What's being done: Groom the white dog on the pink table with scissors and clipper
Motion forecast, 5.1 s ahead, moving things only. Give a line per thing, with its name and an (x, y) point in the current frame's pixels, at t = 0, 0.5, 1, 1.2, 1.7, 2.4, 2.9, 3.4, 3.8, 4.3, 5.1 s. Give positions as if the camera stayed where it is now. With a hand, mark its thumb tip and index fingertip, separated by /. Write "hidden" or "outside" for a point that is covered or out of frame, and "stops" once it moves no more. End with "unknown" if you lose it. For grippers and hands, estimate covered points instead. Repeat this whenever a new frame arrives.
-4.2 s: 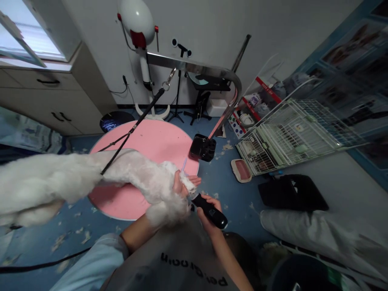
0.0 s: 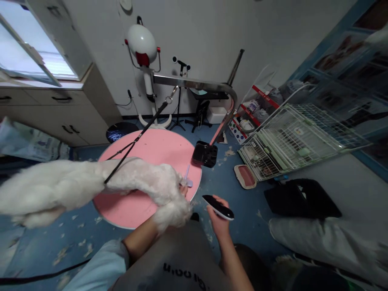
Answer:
black and white electric clipper: (218, 208) (223, 215) (209, 210) (209, 207) (212, 190) (206, 198) (208, 191) (209, 193) (205, 193) (198, 181) (198, 185)
right hand: (208, 206)/(215, 202) (218, 215)/(221, 211) (206, 210)/(208, 206) (206, 208)/(208, 203) (205, 194)/(207, 189) (195, 202)/(202, 192) (200, 200)/(201, 187) (200, 203)/(200, 190) (199, 202)/(199, 190) (190, 188)/(192, 182) (187, 191)/(189, 186)

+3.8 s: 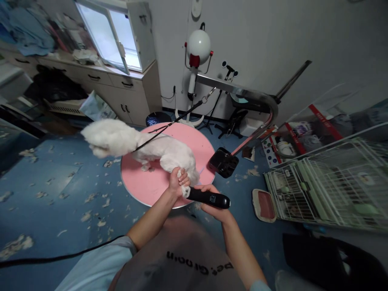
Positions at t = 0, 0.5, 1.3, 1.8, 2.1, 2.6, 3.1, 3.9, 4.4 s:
black and white electric clipper: (209, 198) (206, 184) (204, 188) (210, 195) (209, 195) (214, 189) (211, 191) (205, 189) (208, 191)
right hand: (199, 204)/(203, 193) (196, 187)/(199, 183) (192, 189)/(196, 185) (196, 193)/(204, 189) (198, 194)/(206, 192) (204, 190)/(208, 186) (203, 197)/(205, 187) (197, 196)/(198, 186) (198, 191)/(203, 188)

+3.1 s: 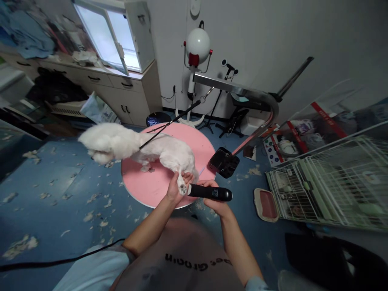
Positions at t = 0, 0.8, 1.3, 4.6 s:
black and white electric clipper: (210, 192) (204, 190) (208, 192) (162, 188)
left hand: (180, 169)/(182, 174) (180, 168)/(181, 176) (180, 169)/(181, 178) (152, 165)/(145, 172)
right hand: (202, 199)/(205, 188) (196, 197)/(197, 187) (198, 191)/(202, 189) (157, 185)/(159, 187)

